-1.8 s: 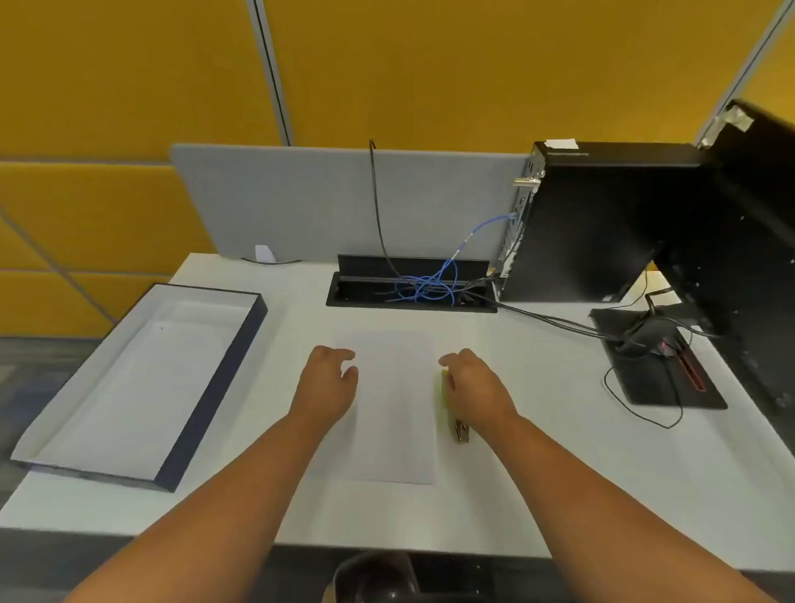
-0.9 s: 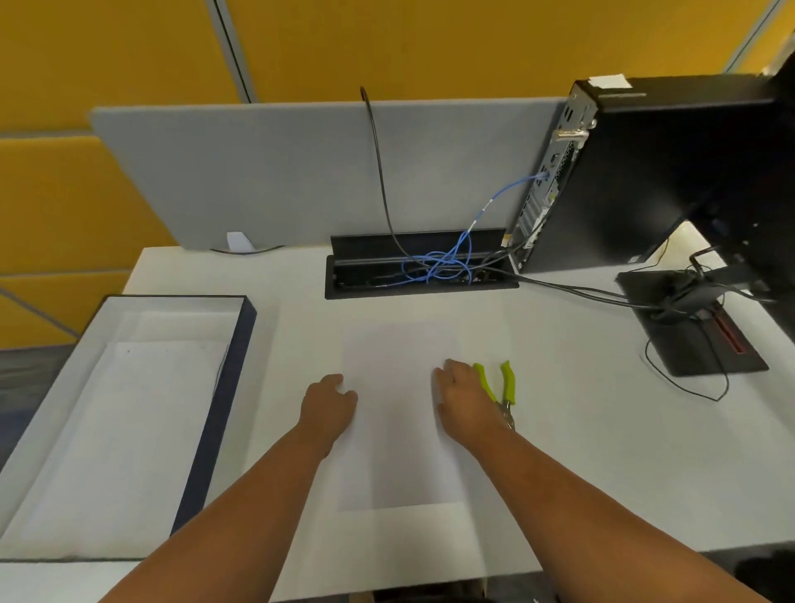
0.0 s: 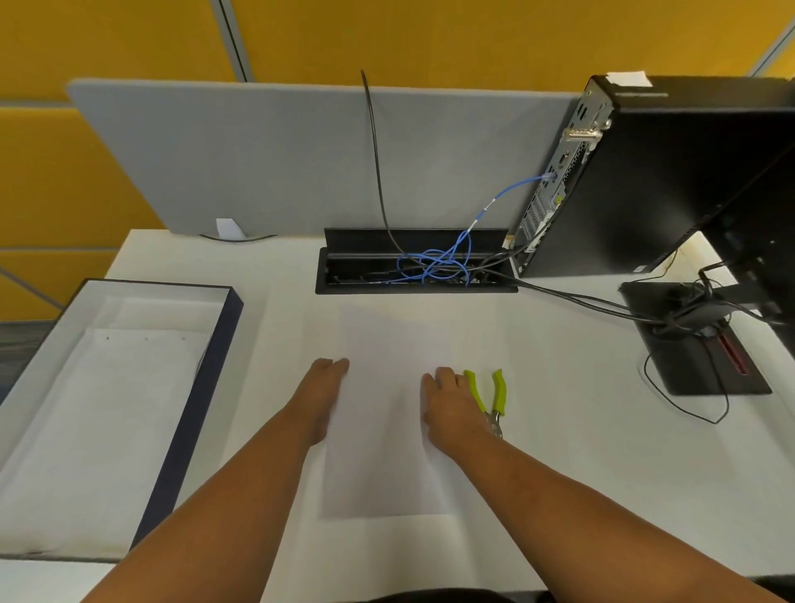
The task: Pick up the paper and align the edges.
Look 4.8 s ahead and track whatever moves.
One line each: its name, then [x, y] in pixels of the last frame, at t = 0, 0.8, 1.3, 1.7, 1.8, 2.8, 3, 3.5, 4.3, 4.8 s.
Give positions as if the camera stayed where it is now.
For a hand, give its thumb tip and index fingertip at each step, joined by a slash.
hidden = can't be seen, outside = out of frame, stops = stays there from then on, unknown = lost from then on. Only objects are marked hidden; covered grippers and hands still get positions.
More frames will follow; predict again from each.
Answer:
stack of white paper: [390, 408] [377, 383] [379, 284] [384, 315] [383, 315] [387, 316] [388, 319] [388, 316] [384, 303] [386, 301]
left hand: [344, 359]/[342, 364] [310, 365]/[316, 358] [313, 294]/[307, 268] [310, 279]/[307, 264] [307, 272]/[303, 261] [314, 266]/[305, 254] [319, 274]/[299, 254] [311, 275]/[309, 272] [318, 280]/[308, 268] [323, 313]/[322, 291]
right hand: [433, 410]/[429, 373] [431, 347]/[443, 335] [444, 266]/[444, 254] [469, 245]/[461, 244] [473, 244]/[462, 239] [459, 261]/[467, 239] [471, 252]/[468, 235] [471, 260]/[461, 254] [460, 283]/[449, 283] [453, 301]/[449, 292]

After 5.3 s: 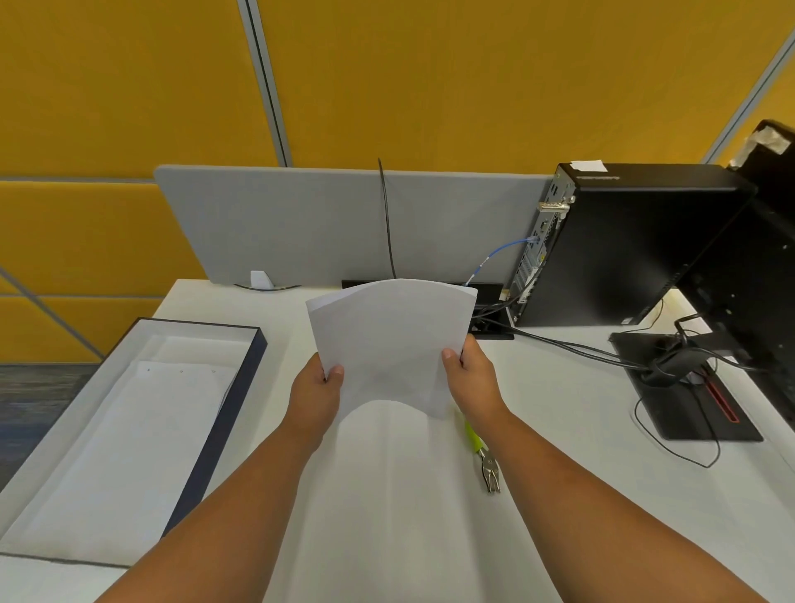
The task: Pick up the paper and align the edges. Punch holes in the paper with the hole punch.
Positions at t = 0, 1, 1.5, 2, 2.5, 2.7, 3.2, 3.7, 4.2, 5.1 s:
stack of white paper: [393, 344] [392, 345] [392, 345] [395, 369] [393, 452] [391, 470] [393, 494] [397, 502] [395, 503] [392, 507]
green-handled hole punch: [483, 451] [483, 451] [483, 451] [483, 451] [483, 451] [483, 451] [457, 412] [406, 379] [396, 359] [380, 363]
left hand: [337, 363]/[337, 346] [336, 357]/[341, 340] [339, 321]/[339, 309] [336, 316]/[338, 308] [342, 384]/[341, 383] [342, 398]/[343, 400] [341, 417]/[343, 423] [352, 422]/[354, 430] stops
right hand: [449, 349]/[446, 336] [452, 324]/[447, 315] [450, 333]/[445, 316] [453, 337]/[446, 328] [456, 409]/[446, 413] [469, 417]/[465, 390] [453, 404]/[473, 386] [427, 361]/[412, 363] [412, 351]/[417, 340] [395, 351]/[393, 341]

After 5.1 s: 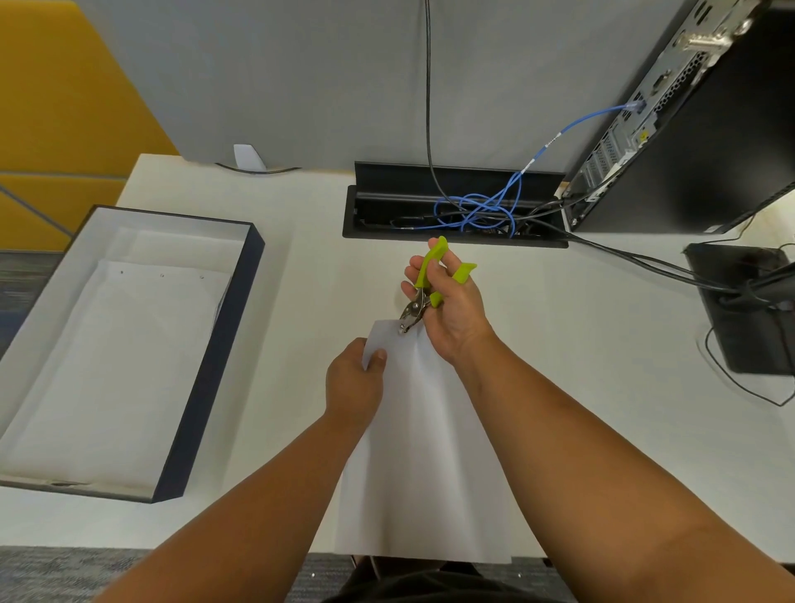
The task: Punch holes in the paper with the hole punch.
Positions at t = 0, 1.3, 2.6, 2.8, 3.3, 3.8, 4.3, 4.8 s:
stack of white paper: [422, 438] [437, 470] [439, 478] stops
green-handled hole punch: [429, 290] [422, 322] [423, 329] [422, 331] [419, 333] [419, 331] [417, 333] [412, 331]
left hand: [378, 345]/[379, 352] [387, 376]/[388, 380] [387, 385]/[387, 388] stops
right hand: [430, 262]/[426, 248] [417, 278]/[415, 279] [414, 288]/[416, 292] [415, 291]/[416, 294] [410, 295]/[411, 299] [407, 296]/[412, 304] [404, 297]/[409, 304] [400, 297]/[406, 305]

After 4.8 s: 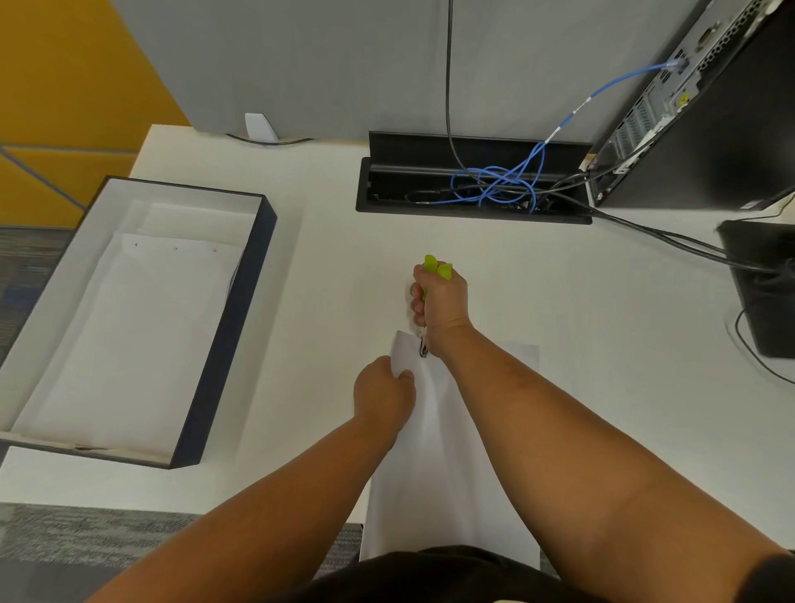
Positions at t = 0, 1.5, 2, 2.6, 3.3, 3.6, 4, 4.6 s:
green-handled hole punch: [429, 303] [447, 300] [445, 299] [436, 298] [430, 300] [441, 296] [466, 300] [467, 310]
left hand: [402, 366]/[399, 366] [404, 359]/[404, 368] [402, 358]/[404, 360] [407, 335]/[411, 348] [402, 336]/[407, 352] [402, 338]/[408, 353] [400, 343]/[408, 353] [401, 349]/[407, 360]
right hand: [415, 273]/[421, 280] [441, 269]/[433, 271] [433, 276]/[429, 269] [422, 275]/[420, 270] [414, 279]/[408, 277] [423, 269]/[421, 267] [451, 265]/[449, 264] [458, 264]/[452, 264]

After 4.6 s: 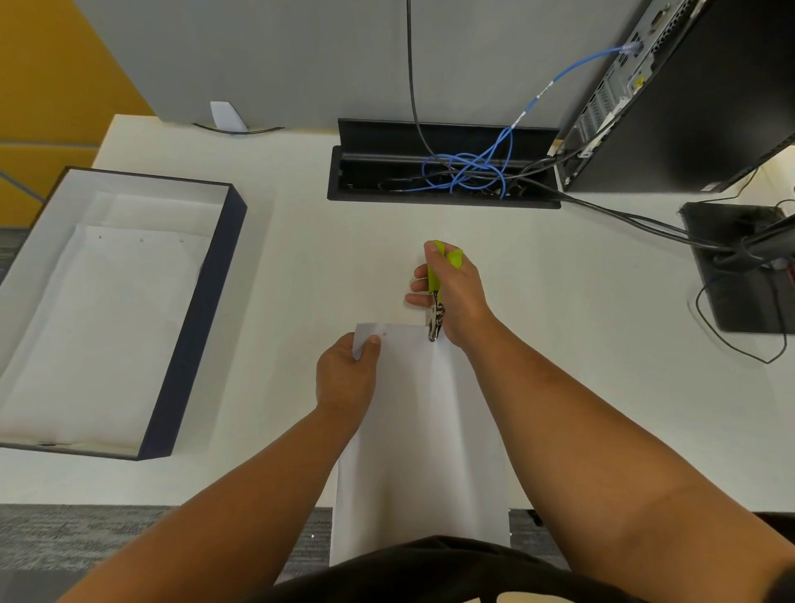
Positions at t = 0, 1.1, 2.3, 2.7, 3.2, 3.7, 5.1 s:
left hand: [373, 334]/[379, 345] [373, 333]/[379, 342] [372, 335]/[379, 346] [372, 335]/[379, 345] [371, 335]/[377, 348] [374, 336]/[379, 347] [375, 337]/[378, 288]
right hand: [427, 248]/[421, 249] [426, 251]/[423, 252] [424, 256]/[425, 265] [425, 256]/[427, 266] [425, 256]/[428, 267] [422, 262]/[426, 269] [427, 253]/[421, 261]

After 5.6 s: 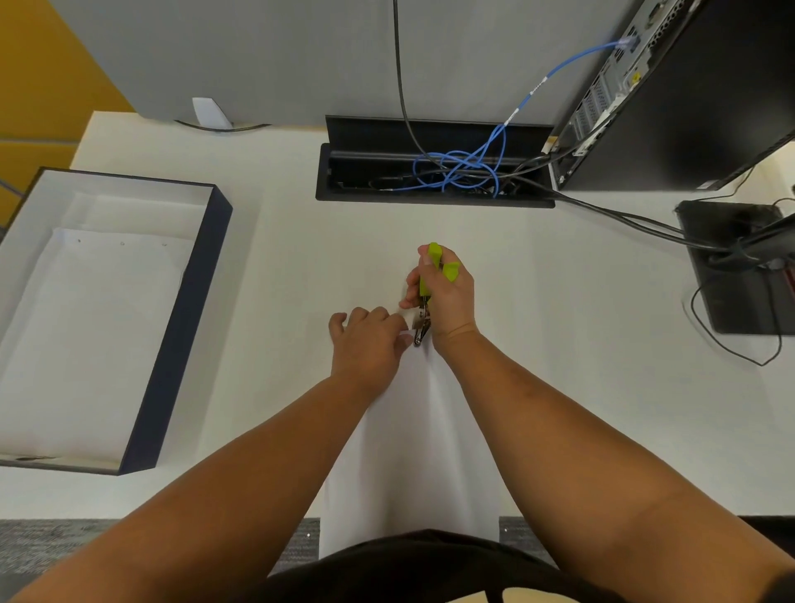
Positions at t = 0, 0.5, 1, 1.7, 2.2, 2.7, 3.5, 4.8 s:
green-handled hole punch: [427, 296] [424, 294] [423, 292] [429, 293] [451, 296] [466, 299] stops
left hand: [406, 329]/[401, 334] [402, 328]/[398, 336] [400, 326]/[395, 338] [397, 329]/[393, 339] [397, 328]/[395, 335] [400, 330]/[397, 338] [399, 327]/[398, 335] [419, 329]/[424, 333]
right hand: [424, 257]/[417, 254] [418, 258]/[414, 250] [413, 252]/[409, 249] [417, 258]/[414, 254] [441, 258]/[435, 258] [458, 259]/[452, 255] [458, 258]/[450, 268] [455, 260]/[450, 270]

